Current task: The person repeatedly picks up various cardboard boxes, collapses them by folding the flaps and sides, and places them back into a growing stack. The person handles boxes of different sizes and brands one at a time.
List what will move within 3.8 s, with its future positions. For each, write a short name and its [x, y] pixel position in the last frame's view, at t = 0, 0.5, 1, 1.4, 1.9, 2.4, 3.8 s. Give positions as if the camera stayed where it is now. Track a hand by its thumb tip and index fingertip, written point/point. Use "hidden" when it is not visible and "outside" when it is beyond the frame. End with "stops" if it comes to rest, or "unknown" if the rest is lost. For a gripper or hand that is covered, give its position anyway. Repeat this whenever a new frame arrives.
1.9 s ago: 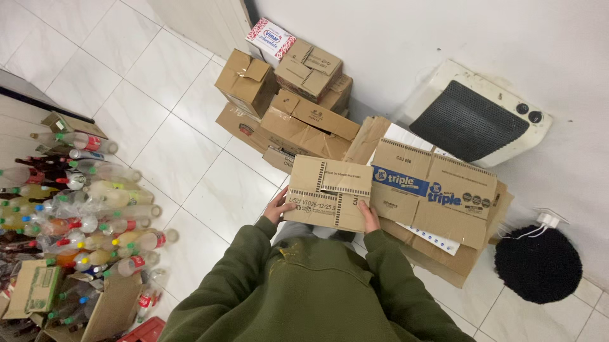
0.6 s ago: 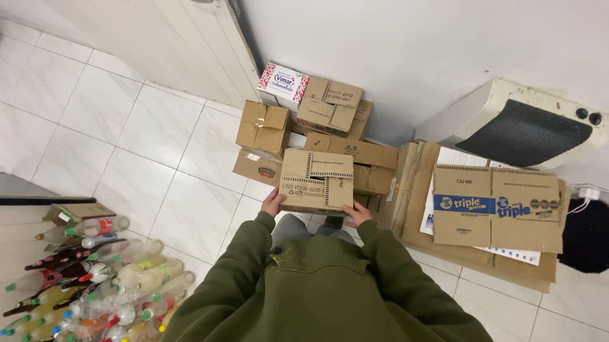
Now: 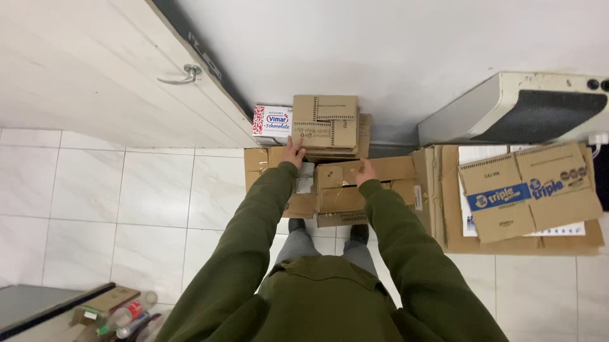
brown cardboard box with blue Triple label: [528, 192] [528, 192] [528, 192] [528, 192] [528, 192] [518, 185] [555, 182]
left hand: [309, 143]/[306, 130] [301, 193]/[301, 190] [338, 222]/[333, 220] [408, 253]/[398, 247] [451, 252]/[445, 249] [486, 225]/[468, 225] [504, 203]/[489, 196]
right hand: [352, 166]/[361, 157] [336, 206]/[346, 205] [367, 230]/[374, 227] [428, 276]/[430, 273] [489, 303]/[488, 299] [544, 275]/[540, 270] outside

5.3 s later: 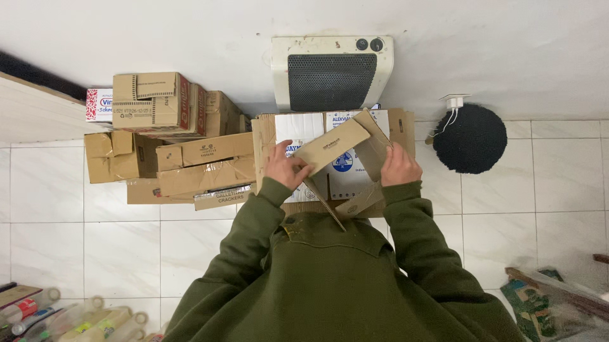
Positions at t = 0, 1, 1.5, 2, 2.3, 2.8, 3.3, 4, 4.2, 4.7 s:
brown cardboard box with blue Triple label: [343, 166] [346, 171] [347, 173] [344, 174] [344, 171] [352, 170] [349, 162] [345, 181] [349, 180] [347, 175]
left hand: [313, 163]/[304, 165] [339, 146]/[321, 133] [335, 133]/[326, 130] [327, 135]/[320, 126] [346, 153]/[343, 132] [334, 148]/[313, 143] [348, 198]/[337, 198] [352, 180]/[351, 139] [351, 156]/[350, 139] [349, 152]/[356, 137]
right hand: [390, 147]/[393, 144] [350, 154]/[367, 151] [370, 147]/[366, 133] [345, 177]/[348, 152] [351, 175]/[355, 156] [358, 190]/[372, 192] [360, 136]/[374, 124] [360, 145]/[367, 139] [371, 141]/[373, 137] [359, 161]/[381, 140]

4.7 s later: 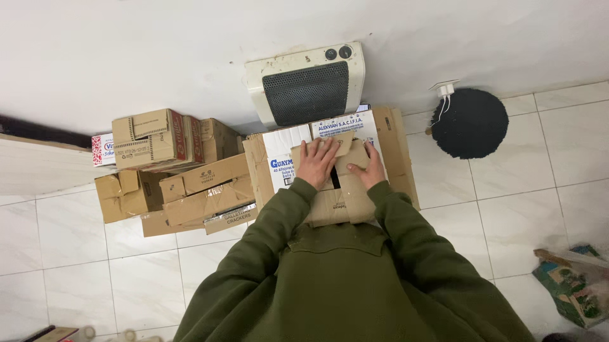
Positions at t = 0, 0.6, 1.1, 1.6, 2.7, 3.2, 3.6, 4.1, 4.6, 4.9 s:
brown cardboard box with blue Triple label: [337, 181] [338, 178] [333, 150] [321, 176] [316, 176] [320, 181] [319, 183] [316, 187] stops
left hand: [336, 157]/[341, 142] [302, 172]/[298, 171] [304, 198]/[289, 160] [300, 194]/[293, 184] [307, 169]/[288, 155] [318, 175]/[306, 159] [302, 180]/[285, 182] [341, 228]/[332, 229] [329, 195]/[323, 166] [319, 162]/[313, 157]
right hand: [347, 164]/[367, 140] [371, 171]/[371, 168] [373, 189]/[371, 164] [343, 194]/[347, 179] [348, 164]/[346, 152] [335, 188]/[337, 166] [314, 216]/[332, 206] [323, 179]/[341, 155] [333, 172]/[338, 163] [332, 180]/[335, 168]

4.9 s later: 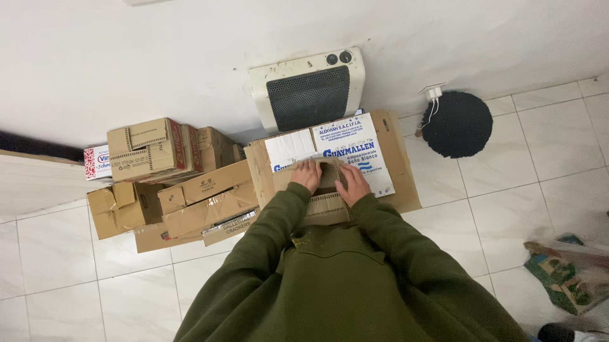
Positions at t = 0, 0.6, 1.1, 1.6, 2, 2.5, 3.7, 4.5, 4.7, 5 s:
brown cardboard box with blue Triple label: [321, 190] [317, 188] [316, 189] [273, 229] [207, 262] [165, 235] [127, 137] stops
left hand: [322, 161]/[315, 157] [315, 179]/[314, 177] [302, 207]/[279, 198] [269, 265]/[238, 257] [203, 305]/[169, 292] [152, 281]/[119, 259] [121, 205]/[116, 184] [256, 269]/[255, 262] [260, 257]/[260, 251] [271, 210]/[267, 204]
right hand: [337, 178]/[339, 167] [339, 195]/[361, 169] [339, 186]/[348, 169] [300, 232]/[300, 205] [232, 276]/[235, 239] [182, 268]/[195, 220] [152, 232]/[181, 216] [292, 293]/[306, 283] [310, 279]/[324, 269] [336, 241]/[348, 231]

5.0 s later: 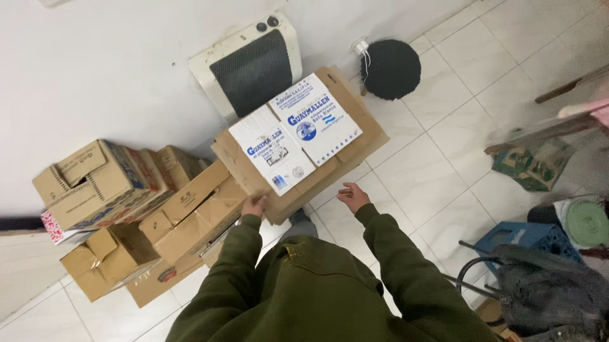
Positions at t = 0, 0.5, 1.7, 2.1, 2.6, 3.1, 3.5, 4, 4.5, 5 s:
white Guaymallen cardboard box: [296, 133] [301, 132] [321, 118] [320, 106] [313, 110] [311, 116] [316, 110] [315, 108] [307, 103] [327, 111]
left hand: [266, 193]/[260, 192] [282, 162]/[258, 163] [262, 149]/[271, 159] [284, 125]/[271, 134] [270, 141]/[266, 140] [309, 127]/[292, 128] [308, 91]/[295, 91] [321, 76]/[305, 89] [289, 100]/[263, 106] [343, 133]/[341, 153]
right hand: [337, 195]/[343, 184] [339, 128]/[354, 122] [364, 61]/[351, 82] [349, 83]/[349, 58] [342, 128]/[326, 104] [348, 64]/[354, 37] [343, 72]/[341, 64] [329, 129]/[321, 112] [339, 101]/[349, 97] [341, 95]/[326, 76]

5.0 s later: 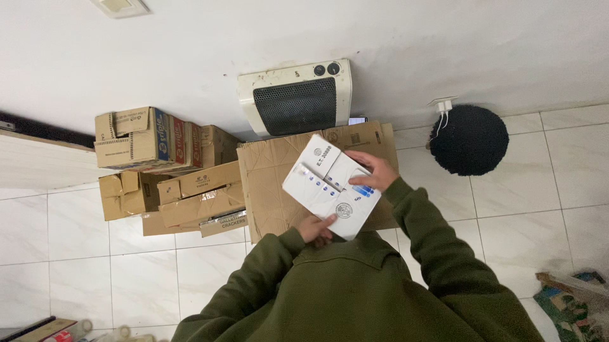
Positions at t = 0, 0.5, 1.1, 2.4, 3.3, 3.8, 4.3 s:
white Guaymallen cardboard box: [333, 186] [334, 192] [333, 189] [322, 170] [328, 179] [323, 181] [322, 185]
left hand: [338, 214]/[333, 227] [342, 199]/[349, 167] [366, 166]/[361, 159] [284, 176]/[281, 170] [305, 210]/[300, 205] [313, 189]/[284, 175] [306, 176]/[283, 163]
right hand: [347, 184]/[349, 153] [359, 181]/[367, 165] [341, 198]/[378, 165] [348, 197]/[362, 175] [373, 182]/[382, 162] [362, 184]/[347, 148] [341, 190]/[345, 157]

